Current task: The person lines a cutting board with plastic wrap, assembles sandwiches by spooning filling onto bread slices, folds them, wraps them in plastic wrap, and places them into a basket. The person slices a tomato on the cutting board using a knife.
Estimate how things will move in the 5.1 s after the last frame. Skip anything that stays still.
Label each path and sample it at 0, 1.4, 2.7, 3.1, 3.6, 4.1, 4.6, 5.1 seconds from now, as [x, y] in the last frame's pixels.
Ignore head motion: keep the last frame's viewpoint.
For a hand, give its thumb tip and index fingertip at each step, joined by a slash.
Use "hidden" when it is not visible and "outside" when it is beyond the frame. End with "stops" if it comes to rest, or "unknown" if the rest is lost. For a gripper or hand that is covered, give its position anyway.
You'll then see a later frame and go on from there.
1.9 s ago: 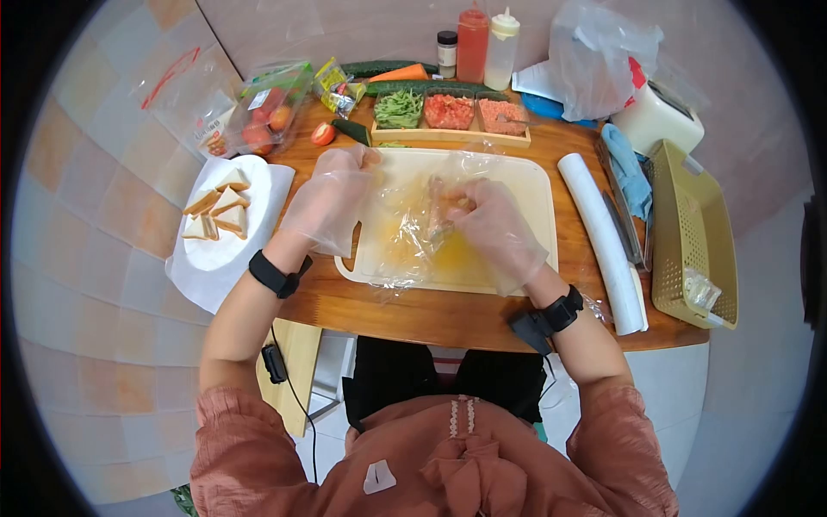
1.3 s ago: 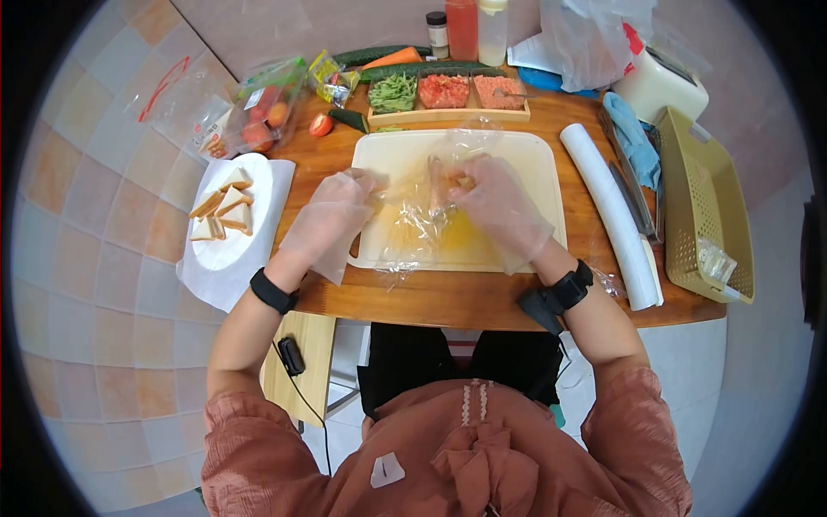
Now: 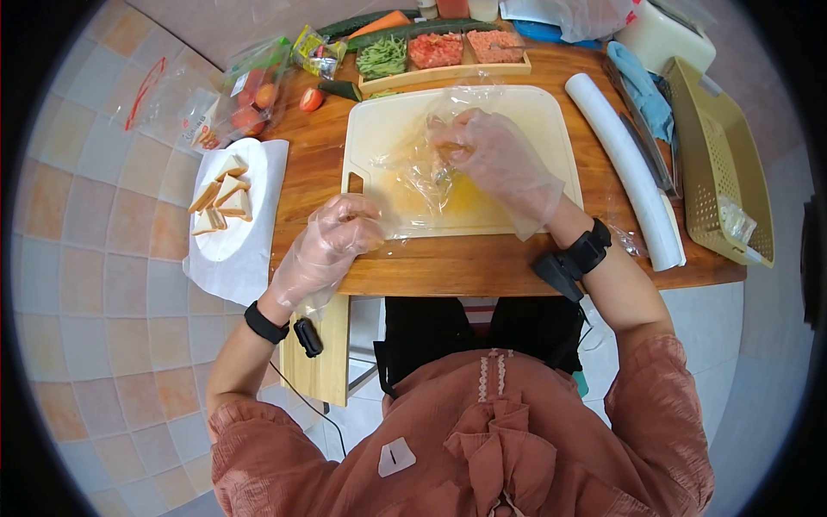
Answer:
clear plastic wrap sheet: [416, 171] [417, 169] [436, 133] [433, 131] [440, 129] [439, 130] [442, 128] [448, 129]
left hand: [370, 241]/[373, 238] [356, 239]/[380, 221] [411, 116]/[415, 115] [427, 105]/[430, 107] [432, 105]/[431, 110] [435, 114]/[430, 111] [432, 103]/[429, 110] [434, 110]/[432, 110]
right hand: [450, 151]/[440, 144] [445, 153]/[437, 145] [453, 152]/[440, 128] [456, 155]/[446, 129] [462, 138]/[454, 133] [451, 148]/[467, 158] [457, 147]/[467, 153] [472, 153]/[483, 161]

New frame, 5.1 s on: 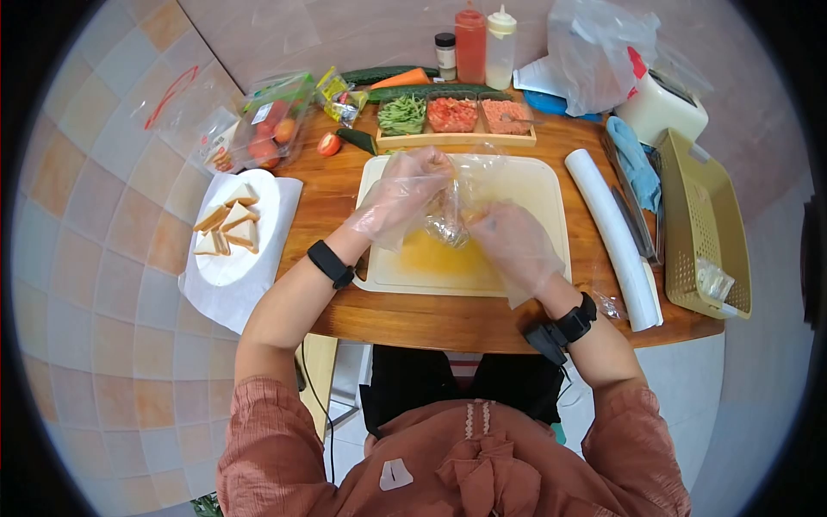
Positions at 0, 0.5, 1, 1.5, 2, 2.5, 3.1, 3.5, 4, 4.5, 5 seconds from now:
clear plastic wrap sheet: [459, 196] [461, 196] [462, 196] [458, 195] [457, 196] [459, 200] [459, 196] [462, 197] [455, 188] [434, 170] [436, 141]
folded white bread sandwich: [447, 220] [448, 217] [450, 217] [449, 220] [449, 222] [452, 223] [451, 221] [454, 222] [452, 213] [436, 190] [441, 166]
left hand: [449, 178]/[447, 177] [443, 180]/[442, 176] [445, 183]/[444, 165] [448, 186]/[448, 167] [369, 197]/[372, 183] [420, 233]/[429, 219] [426, 227]/[436, 217] [434, 206]/[445, 202] [441, 208]/[452, 202] [431, 183]/[444, 166] [421, 162]/[431, 141]
right hand: [478, 221]/[486, 227] [472, 224]/[482, 237] [501, 190]/[498, 191] [460, 233]/[448, 207] [458, 236]/[446, 209] [457, 237]/[446, 205] [457, 237]/[449, 211] [456, 239]/[448, 207] [458, 236]/[448, 198] [507, 172]/[507, 153] [502, 172]/[501, 151]

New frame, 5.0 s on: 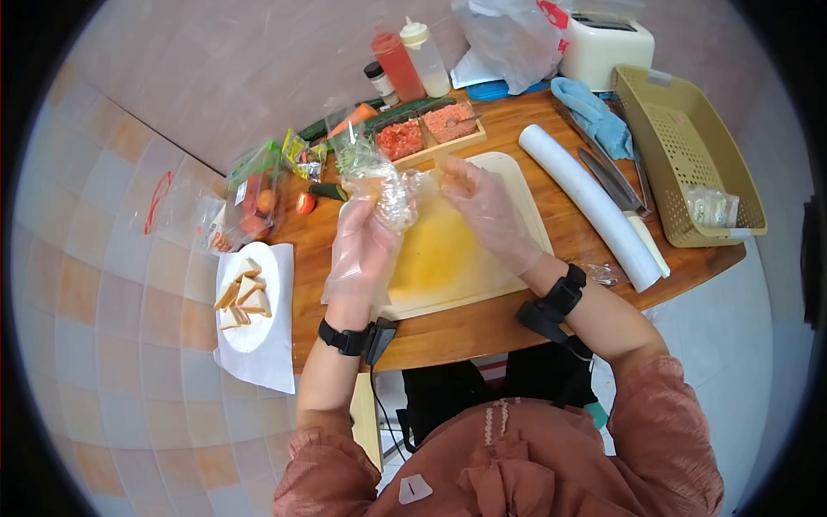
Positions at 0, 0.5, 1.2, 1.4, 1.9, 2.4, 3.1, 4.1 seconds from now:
clear plastic wrap sheet: [379, 176] [384, 170] [438, 176] [444, 183] [444, 196] [443, 195] [440, 207] [419, 234]
folded white bread sandwich: [389, 198] [396, 193] [427, 220] [433, 226] [433, 239] [432, 242] [430, 241] [424, 238]
left hand: [370, 201]/[376, 177] [392, 201]/[390, 161] [434, 238]/[431, 204] [438, 247]/[437, 211] [435, 256]/[433, 220] [428, 259]/[430, 224] [422, 238]/[428, 219] [414, 213]/[415, 201]
right hand: [443, 184]/[441, 163] [428, 202]/[423, 193] [442, 188]/[424, 170] [459, 204]/[442, 178] [466, 199]/[444, 179] [462, 187]/[451, 148] [477, 138]/[433, 153] [435, 218]/[410, 198]

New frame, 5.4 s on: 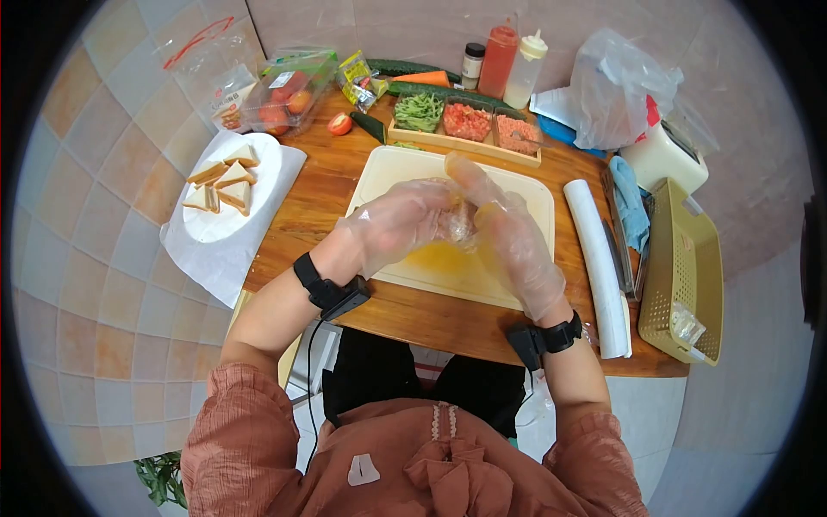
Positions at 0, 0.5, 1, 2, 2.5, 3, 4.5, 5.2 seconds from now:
clear plastic wrap sheet: [460, 225] [449, 222] [444, 225] [442, 227] [443, 220] [443, 218] [480, 184] [483, 167]
folded white bread sandwich: [459, 226] [446, 222] [441, 225] [440, 227] [441, 222] [442, 221] [478, 190] [484, 175]
left hand: [455, 195]/[471, 196] [444, 189]/[459, 188] [435, 181]/[456, 183] [431, 165]/[449, 168] [448, 232]/[447, 166] [447, 177]/[454, 177] [460, 215]/[460, 165] [515, 254]/[484, 181]
right hand: [490, 210]/[459, 175] [451, 249]/[437, 191] [441, 265]/[426, 208] [439, 295]/[413, 208] [430, 285]/[413, 221] [432, 283]/[416, 238] [491, 192]/[479, 196] [491, 193]/[480, 198]

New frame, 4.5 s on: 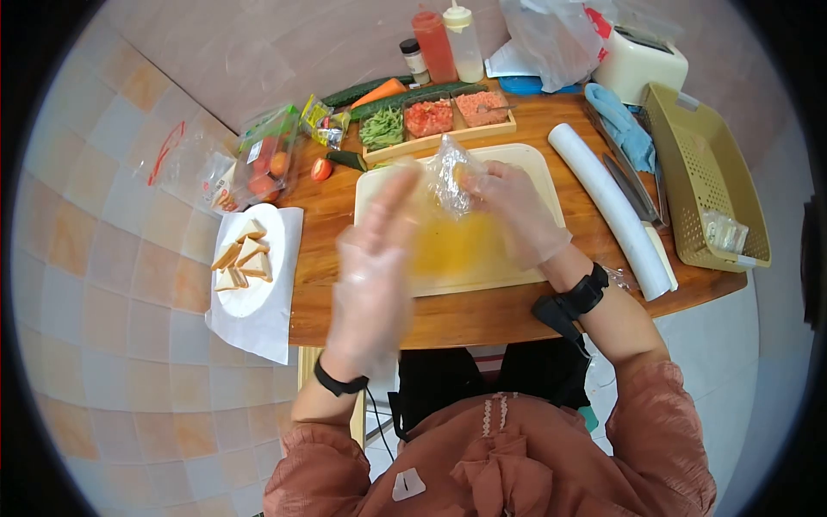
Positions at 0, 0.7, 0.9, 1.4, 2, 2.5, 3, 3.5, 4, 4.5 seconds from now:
clear plastic wrap sheet: [451, 176] [439, 162] [439, 168] [437, 191] [405, 211] [418, 239] [419, 208] stops
folded white bread sandwich: [452, 182] [444, 169] [443, 174] [438, 196] [406, 214] [420, 239] [425, 208] stops
left hand: [416, 223]/[407, 174] [502, 233]/[443, 175] [477, 224]/[425, 173] [449, 229]/[424, 180] [386, 219]/[393, 188] [382, 235]/[410, 219] [365, 213]/[371, 203] [381, 201]/[383, 197] [402, 212]/[397, 201] [363, 208]/[378, 195]
right hand: [463, 180]/[457, 187] [458, 183]/[454, 190] [456, 198]/[448, 194] [451, 201]/[447, 204] [459, 184]/[443, 191] [441, 244]/[418, 208] [441, 210]/[434, 191] [439, 214]/[434, 195] [439, 220]/[431, 201] [444, 209]/[434, 189]

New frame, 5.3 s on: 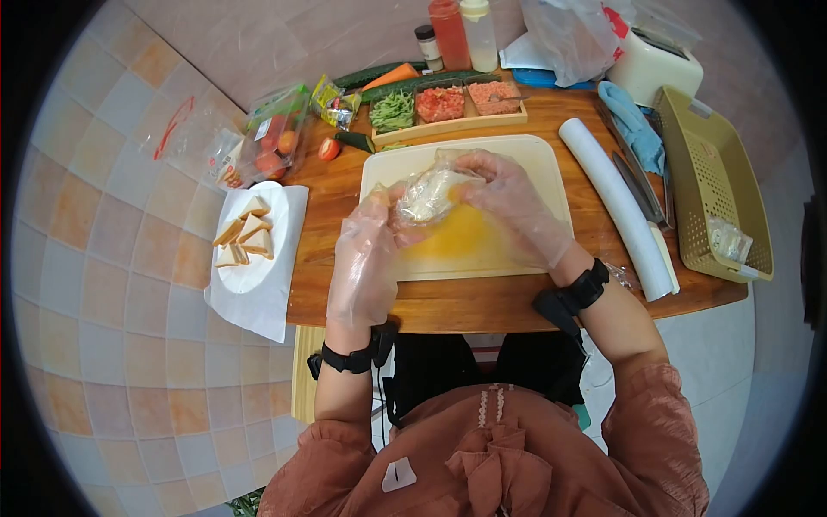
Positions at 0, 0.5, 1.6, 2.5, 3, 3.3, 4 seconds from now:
clear plastic wrap sheet: [429, 194] [433, 194] [429, 207] [426, 215] [411, 208] stops
folded white bread sandwich: [432, 194] [436, 194] [429, 207] [426, 215] [411, 208] stops
left hand: [403, 198]/[415, 187] [406, 214]/[378, 163] [416, 233]/[416, 198] [398, 232]/[400, 198] [401, 229]/[394, 202] [412, 235]/[399, 199] [407, 243]/[380, 184]
right hand: [453, 193]/[445, 167] [452, 196]/[447, 169] [449, 219]/[434, 163] [452, 204]/[437, 179] [453, 204]/[437, 165] [444, 224]/[423, 172] [441, 224]/[421, 182]

